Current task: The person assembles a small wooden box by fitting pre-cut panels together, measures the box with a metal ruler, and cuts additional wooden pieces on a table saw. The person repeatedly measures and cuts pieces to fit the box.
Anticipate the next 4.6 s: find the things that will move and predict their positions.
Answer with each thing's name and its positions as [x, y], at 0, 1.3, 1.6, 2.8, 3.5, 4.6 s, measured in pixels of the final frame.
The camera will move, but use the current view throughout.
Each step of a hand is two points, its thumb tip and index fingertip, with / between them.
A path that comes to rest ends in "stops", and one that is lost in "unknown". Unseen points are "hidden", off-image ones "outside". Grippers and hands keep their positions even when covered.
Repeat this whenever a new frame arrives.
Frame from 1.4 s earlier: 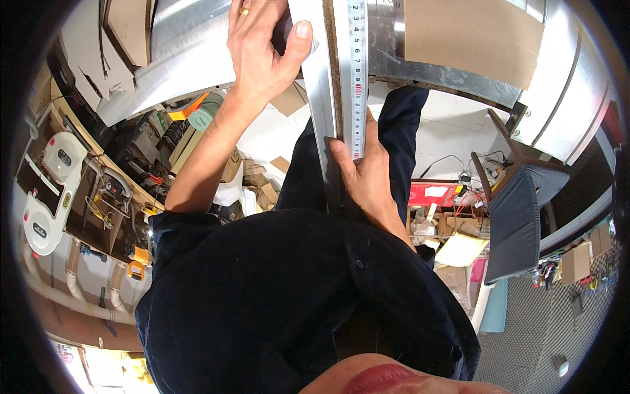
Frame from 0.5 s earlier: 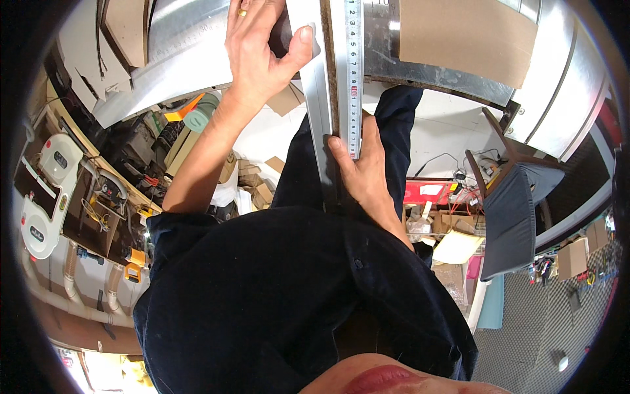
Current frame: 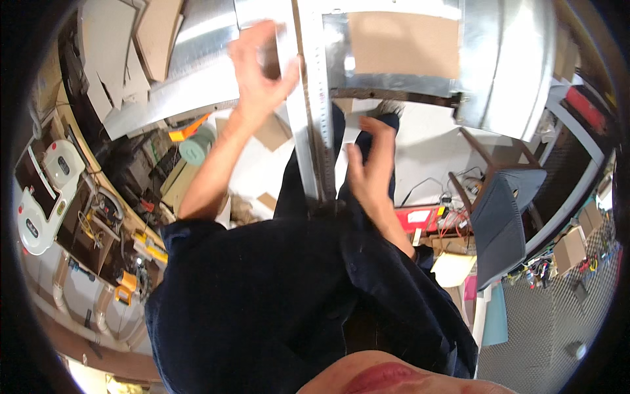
flat brown fibreboard panel: [404, 44] outside hidden hidden [284, 11] [544, 102]
left hand: [307, 60]/[297, 25] outside unknown
right hand: [350, 140]/[369, 121] [490, 59]/[502, 54] [493, 61]/[503, 56] [503, 50]/[505, 40] unknown

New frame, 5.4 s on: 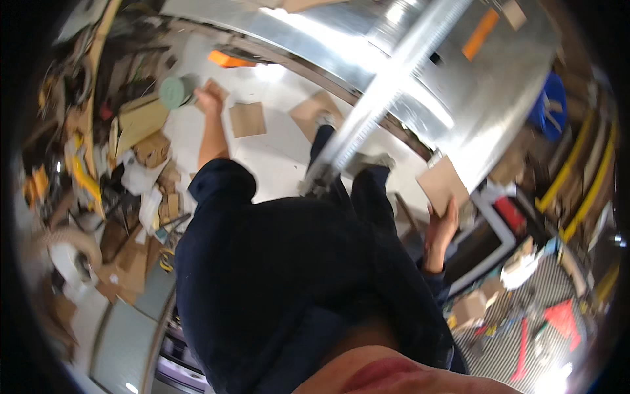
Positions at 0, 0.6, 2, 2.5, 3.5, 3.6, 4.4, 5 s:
flat brown fibreboard panel: [443, 184] [489, 267] [499, 297] stops
left hand: [201, 84]/[216, 77] [487, 258]/[495, 242] [506, 292]/[507, 291] [506, 293]/[507, 291] [505, 292]/[506, 289] [505, 292]/[505, 289] [496, 296]/[496, 296] [480, 309]/[476, 319]
right hand: [457, 201]/[451, 192] [486, 281]/[486, 267] [499, 294]/[490, 302] [497, 293]/[490, 301] [495, 293]/[491, 298] [495, 293]/[491, 298] [472, 301]/[465, 305] [470, 301]/[461, 303]

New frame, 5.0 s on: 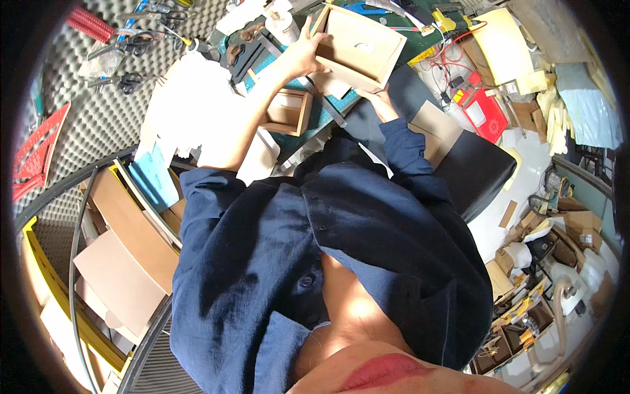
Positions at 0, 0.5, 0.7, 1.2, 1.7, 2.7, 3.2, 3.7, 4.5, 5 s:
large wooden box: [356, 49] [359, 48] [361, 46] [349, 59] [343, 52] stops
long metal ruler: [305, 83] [305, 83] [305, 83] [305, 83] [305, 83] [298, 84] [349, 89] [383, 51] [379, 34] [377, 34]
left hand: [327, 69]/[332, 33] [341, 47]/[370, 12] [352, 39]/[369, 5] [324, 49]/[320, 34] [286, 37]/[292, 39] [281, 147]/[279, 139] [261, 74]/[258, 65] [308, 73]/[293, 69] [310, 79]/[304, 80] [306, 81]/[299, 78]
right hand: [354, 86]/[367, 67] [351, 79]/[361, 61] [367, 85]/[377, 68] [388, 70]/[388, 75] [389, 62]/[386, 68] [356, 110]/[353, 110] [450, 108]/[445, 111] [448, 49]/[448, 53] [392, 33]/[381, 35] [389, 31]/[378, 33]

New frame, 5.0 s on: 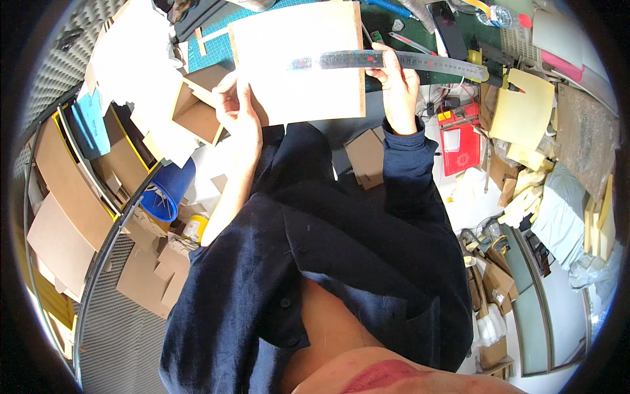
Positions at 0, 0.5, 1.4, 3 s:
slim red and silver pen: [411, 43] [411, 43] [411, 43] [317, 43]
left hand: [241, 83]/[234, 74] [239, 82]/[232, 74] [240, 81]/[233, 74] [253, 74]/[246, 70]
right hand: [389, 55]/[373, 46] [390, 56]/[372, 47] [405, 65]/[402, 54] [282, 40]/[287, 34]

